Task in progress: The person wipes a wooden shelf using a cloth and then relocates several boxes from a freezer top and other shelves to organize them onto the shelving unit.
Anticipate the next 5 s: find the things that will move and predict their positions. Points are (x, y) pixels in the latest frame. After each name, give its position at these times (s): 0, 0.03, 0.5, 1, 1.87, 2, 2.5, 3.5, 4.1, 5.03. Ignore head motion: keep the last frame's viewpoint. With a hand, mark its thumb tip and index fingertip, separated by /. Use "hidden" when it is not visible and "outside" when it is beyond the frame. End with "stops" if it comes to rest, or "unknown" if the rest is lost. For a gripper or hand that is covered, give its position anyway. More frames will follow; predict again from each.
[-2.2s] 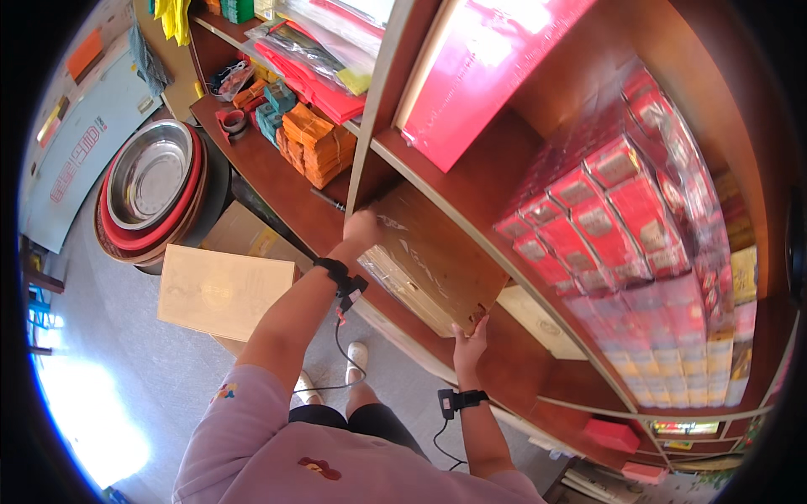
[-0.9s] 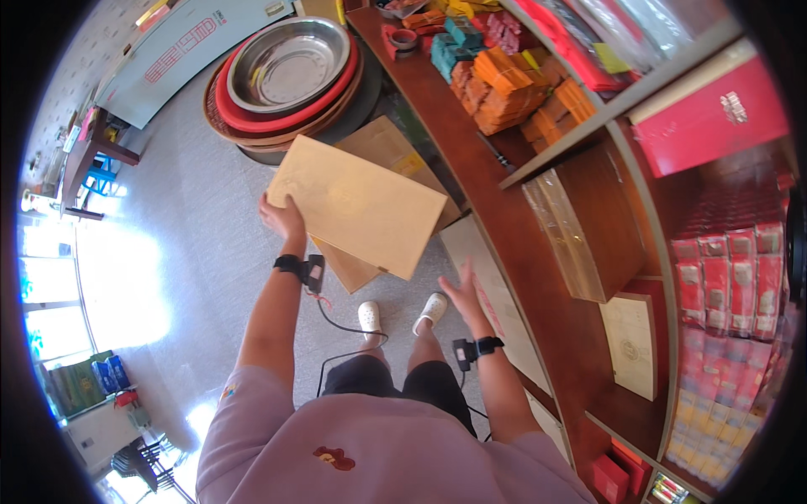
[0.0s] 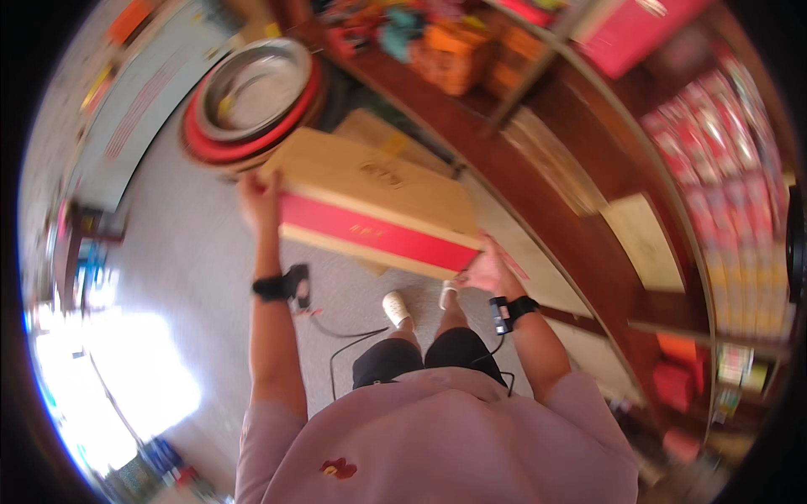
tan gift box with red stripe: (372, 204) (374, 207) (549, 234) (613, 259) (614, 255) (609, 251) (621, 253) (641, 234) (660, 238) (661, 242)
left hand: (270, 173)/(256, 180) (269, 174)/(255, 182) (459, 171)/(449, 159) (549, 231)/(548, 191) (561, 229)/(570, 196) (566, 224)/(573, 204) (588, 211)/(585, 184) (593, 199)/(592, 162) (616, 206)/(650, 196) (656, 214)/(664, 200)
right hand: (479, 230)/(449, 246) (481, 237)/(449, 253) (591, 320)/(570, 310) (617, 348)/(622, 320) (613, 317)/(625, 301) (616, 304)/(621, 293) (631, 296)/(637, 300) (634, 272)/(641, 280) (641, 261)/(658, 244) (595, 342)/(600, 346)

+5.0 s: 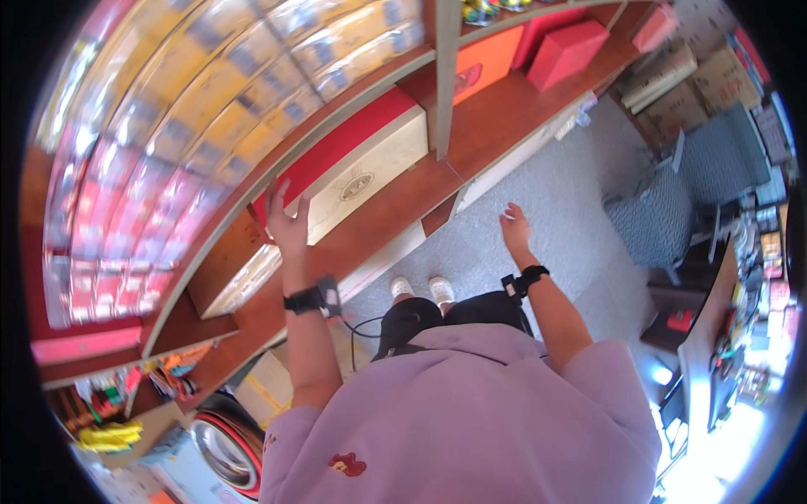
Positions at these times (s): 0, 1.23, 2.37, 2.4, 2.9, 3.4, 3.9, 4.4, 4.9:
left hand: (304, 195)/(286, 180) outside outside outside outside outside outside outside outside
right hand: (500, 217)/(510, 205) (347, 483)/(334, 472) outside outside/(255, 500) (217, 489)/(214, 483) (191, 488)/(189, 483) (171, 491)/(171, 486) (163, 495)/(166, 492) (156, 488)/(161, 485)

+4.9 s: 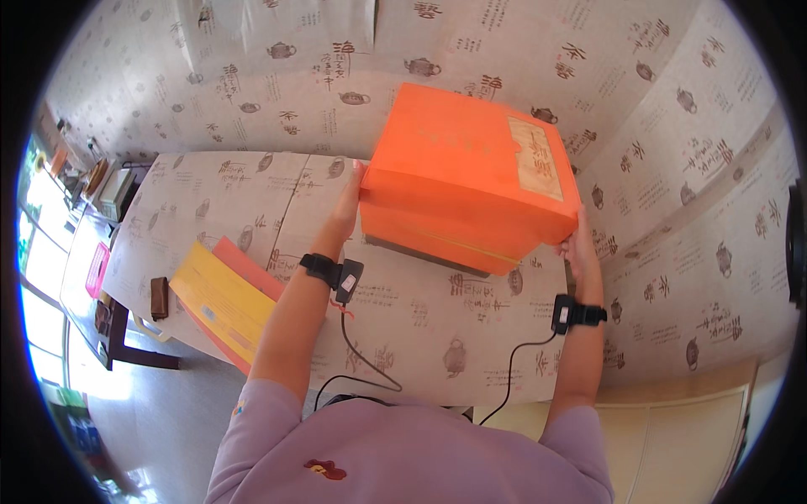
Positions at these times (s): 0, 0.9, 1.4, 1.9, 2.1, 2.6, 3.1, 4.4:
orange gift box with beige label: (469, 166) (481, 191) (486, 204) (491, 287) (493, 337) (448, 348) (448, 350) (463, 405)
orange gift box with gold edges: (439, 246) (439, 246) (439, 246) (439, 246) (439, 246) (439, 246) (439, 246) (477, 313)
left hand: (357, 159)/(376, 161) (373, 242)/(379, 224) (389, 185)/(411, 187) (390, 259)/(417, 247) (392, 306)/(417, 300) (352, 324)/(374, 326) (357, 307)/(373, 305) (326, 338)/(341, 340)
right hand: (582, 207)/(556, 215) (611, 229)/(588, 219) (580, 263)/(563, 255) (577, 333)/(561, 325) (576, 379)/(560, 371) (539, 376)/(519, 370) (551, 336)/(533, 337) (607, 327)/(593, 320)

